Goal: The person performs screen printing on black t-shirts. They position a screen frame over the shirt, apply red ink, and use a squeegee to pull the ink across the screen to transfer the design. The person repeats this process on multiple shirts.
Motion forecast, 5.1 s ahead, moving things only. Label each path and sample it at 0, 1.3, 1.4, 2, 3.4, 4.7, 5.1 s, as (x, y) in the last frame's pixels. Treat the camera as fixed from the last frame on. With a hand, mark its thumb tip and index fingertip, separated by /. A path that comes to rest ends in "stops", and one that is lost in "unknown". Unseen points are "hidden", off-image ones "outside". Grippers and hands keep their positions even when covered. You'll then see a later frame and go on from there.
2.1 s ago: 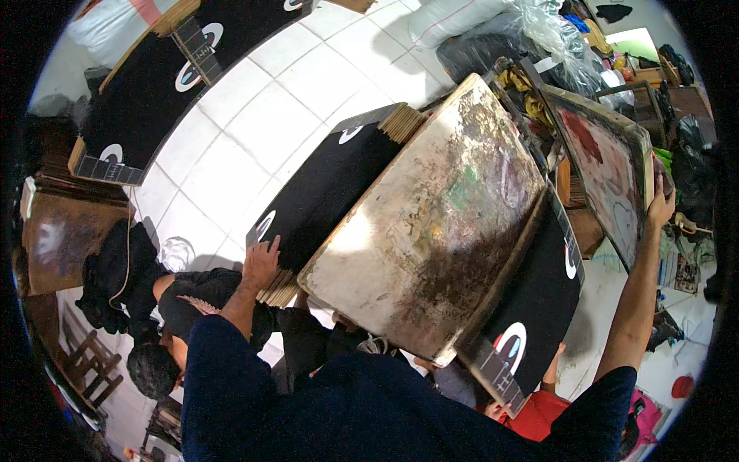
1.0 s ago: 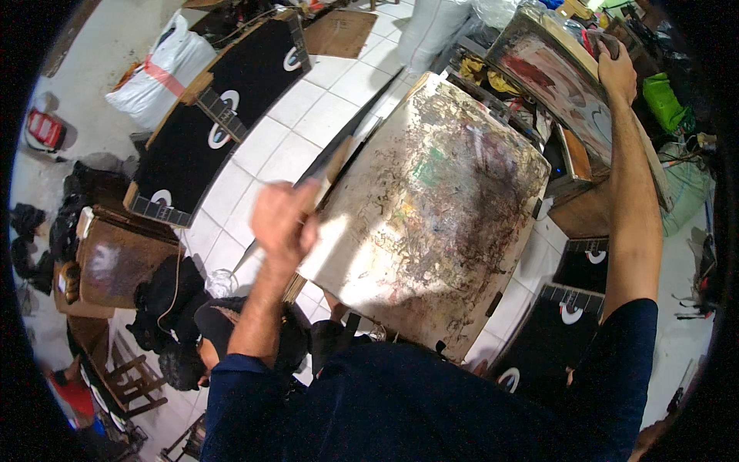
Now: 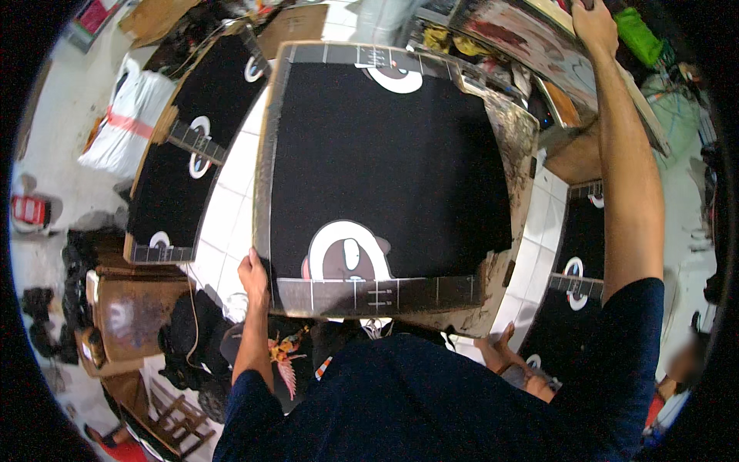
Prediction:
wooden screen printing frame: (543, 40) hidden hidden (524, 126) (480, 137) (479, 138) (491, 127)
small squeegee: (584, 3) hidden hidden (514, 119) (457, 108) (462, 137) (475, 143)
black t-shirt on board: (381, 179) (423, 208) (425, 205) (415, 196) stops
left hand: (252, 248)/(259, 263) (307, 257)/(284, 252) (308, 253)/(284, 250) (404, 113)/(427, 122) (416, 205)/(396, 161) (411, 200)/(398, 163) (430, 177)/(419, 137)

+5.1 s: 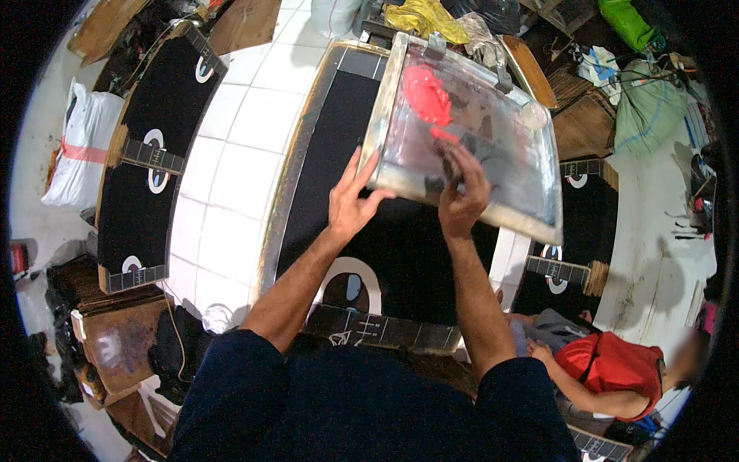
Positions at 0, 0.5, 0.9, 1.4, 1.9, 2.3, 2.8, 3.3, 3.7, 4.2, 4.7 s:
wooden screen printing frame: (464, 129) (515, 46) (521, 29) (528, 34) (526, 32) (511, 38) (510, 34) (521, 32) (552, 67) (558, 66) (564, 65)
small squeegee: (446, 148) outside outside outside outside outside outside hidden hidden hidden hidden
black t-shirt on board: hidden hidden (292, 198) (284, 205) (236, 195) (339, 226) (321, 198) (337, 180) (391, 213) (394, 203) (393, 200)
left hand: (394, 189)/(379, 146) (262, 215)/(255, 215) (271, 279)/(266, 270) (244, 306)/(242, 299) (205, 221)/(200, 222) (427, 326)/(436, 306) (289, 263)/(259, 256) (200, 258)/(212, 276) (256, 260)/(260, 269) (282, 265)/(262, 261) (281, 255)/(256, 251)
right hand: (454, 164)/(457, 146) (551, 5)/outside outside outside outside outside outside outside outside unknown

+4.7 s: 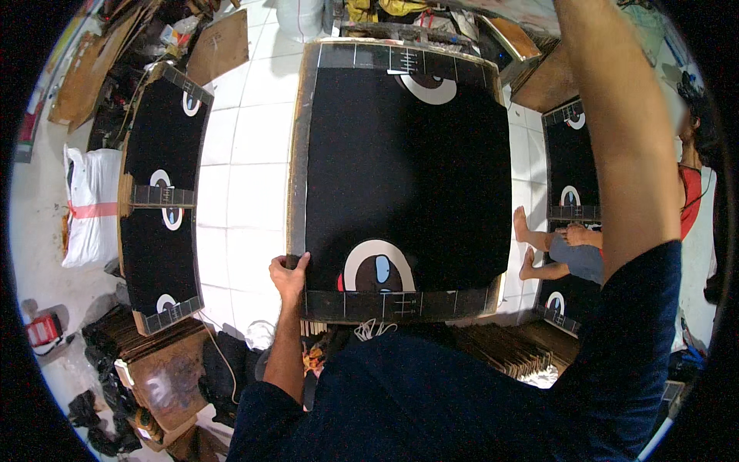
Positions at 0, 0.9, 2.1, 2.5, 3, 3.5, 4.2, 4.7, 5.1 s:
wooden screen printing frame: (525, 9) (440, 106) (439, 106) (439, 104) (438, 105) (458, 91) outside outside outside
small squeegee: hidden (401, 65) (411, 90) (413, 84) (421, 110) (459, 86) outside outside outside
black t-shirt on board: hidden hidden hidden hidden hidden hidden (303, 212) (303, 222) (251, 188)
left hand: (307, 255)/(282, 257) (299, 146)/(324, 129) (388, 188)/(357, 154) (390, 190)/(362, 158) (389, 190)/(363, 157) (401, 139)/(366, 100) (306, 292)/(302, 288) (297, 312)/(295, 310) (234, 234)/(235, 234)
right hand: outside (410, 70)/(402, 55) (420, 90)/(413, 80) (419, 86)/(410, 73) (430, 113)/(422, 101) (462, 99)/(467, 84) outside outside outside

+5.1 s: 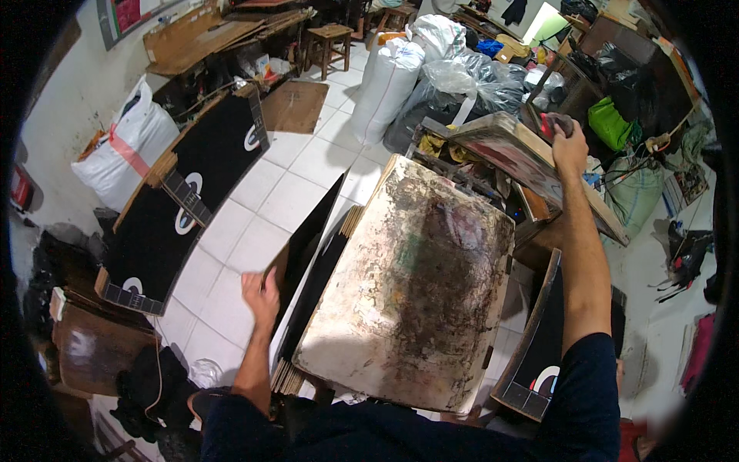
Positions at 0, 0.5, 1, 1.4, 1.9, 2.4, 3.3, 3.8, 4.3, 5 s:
wooden screen printing frame: (525, 159) (527, 160) (525, 162) (529, 169) (531, 172) (541, 181) (478, 244) (467, 243) stops
small squeegee: (558, 125) (546, 110) (547, 114) hidden hidden hidden (466, 237) (443, 205) (445, 199) (454, 227)
black t-shirt on board: (306, 243) (418, 286) (378, 273) (394, 276) (414, 298) (419, 298) (417, 292) stops
left hand: (270, 271)/(271, 271) (410, 360)/(431, 344) (272, 313)/(255, 313) (260, 321)/(267, 336) (308, 340)/(284, 326) (318, 332)/(292, 317) (387, 257)/(403, 265) (404, 298)/(393, 261) (404, 301)/(393, 263) (410, 295)/(403, 259)
right hand: (558, 125)/(565, 119) (543, 113)/(553, 103) (545, 117)/(555, 107) (556, 124)/(561, 120) (557, 135)/(563, 130) (557, 113)/(564, 109) (470, 244)/(473, 233) (448, 211)/(447, 201) (451, 205)/(449, 194) (459, 231)/(458, 220)

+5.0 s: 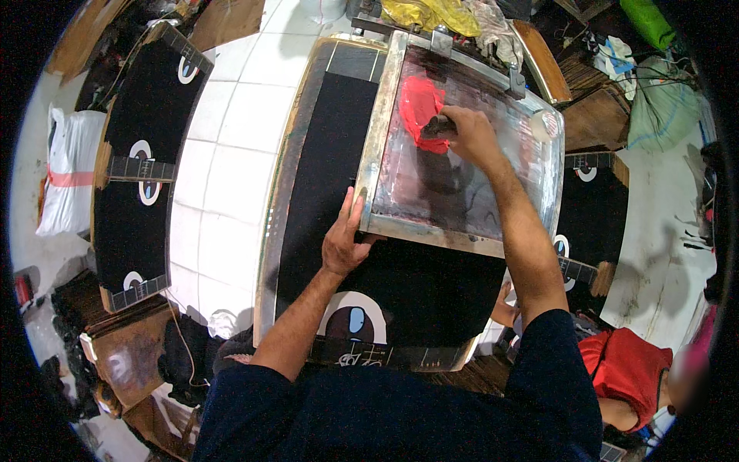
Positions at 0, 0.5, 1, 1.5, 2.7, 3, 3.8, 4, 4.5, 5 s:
wooden screen printing frame: (460, 147) (460, 147) (494, 158) (553, 78) (578, 80) (573, 61) (558, 43) (551, 36) (559, 64) (562, 64)
small squeegee: (438, 127) (434, 132) (475, 181) (618, 49) outside hidden hidden hidden hidden hidden
black t-shirt on board: hidden hidden hidden hidden hidden hidden (353, 207) (350, 195) (408, 226) (389, 223)
left hand: (381, 235)/(359, 194) (380, 234)/(359, 194) (404, 226)/(373, 176) (263, 237)/(261, 238) (211, 230)/(197, 215) unknown
right hand: (445, 132)/(442, 115) (441, 138)/(436, 120) (477, 206)/(484, 185) (621, 60)/(630, 44) outside outside unknown

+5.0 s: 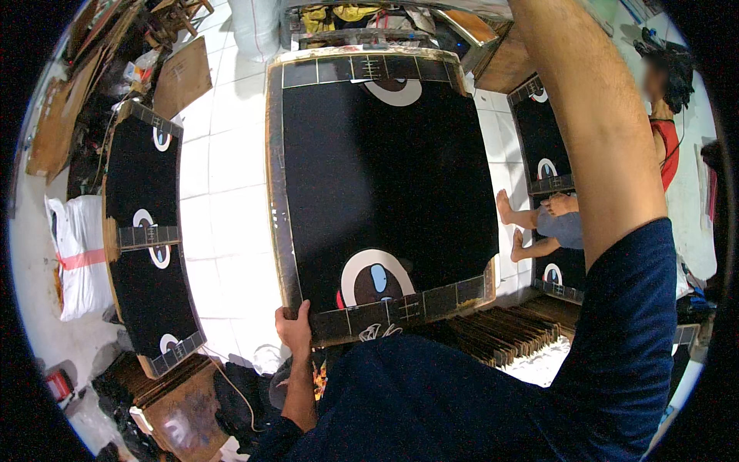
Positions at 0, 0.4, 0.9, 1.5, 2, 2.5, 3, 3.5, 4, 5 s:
wooden screen printing frame: (454, 1) (456, 0) (445, 74) (410, 101) (410, 101) (410, 104) (409, 103) (413, 103) (441, 46) outside
small squeegee: hidden hidden (431, 63) (358, 68) (359, 63) (377, 88) (364, 66) (398, 109) (445, 21) outside
left hand: (305, 302)/(287, 308) (304, 295)/(282, 301) (314, 122)/(347, 115) (369, 202)/(332, 170) (368, 206)/(334, 173) (371, 192)/(335, 164) (368, 193)/(340, 166) (372, 192)/(346, 164) (349, 125)/(295, 92) (296, 327)/(291, 324)
right hand: outside outside (428, 64)/(437, 58) (370, 72)/(360, 63) (367, 71)/(356, 62) (389, 91)/(380, 84) (370, 74)/(364, 62) (408, 118)/(398, 100) (443, 29)/(449, 14) outside

